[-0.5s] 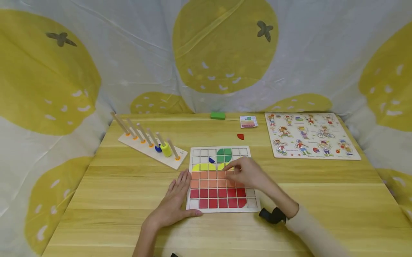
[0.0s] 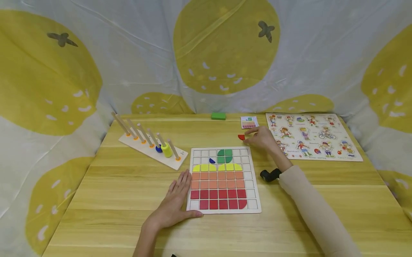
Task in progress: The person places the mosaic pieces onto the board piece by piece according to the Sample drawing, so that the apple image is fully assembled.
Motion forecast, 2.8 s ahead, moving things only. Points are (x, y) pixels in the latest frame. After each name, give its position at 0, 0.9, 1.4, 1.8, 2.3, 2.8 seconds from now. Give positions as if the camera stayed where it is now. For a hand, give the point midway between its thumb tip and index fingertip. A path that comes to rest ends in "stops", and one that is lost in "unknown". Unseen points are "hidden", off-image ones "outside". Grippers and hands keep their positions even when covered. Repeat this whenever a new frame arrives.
red quarter-circle mosaic piece: (241, 137) (219, 174) (196, 206) stops
right hand: (241, 139) (217, 175) (195, 208) (193, 207) stops

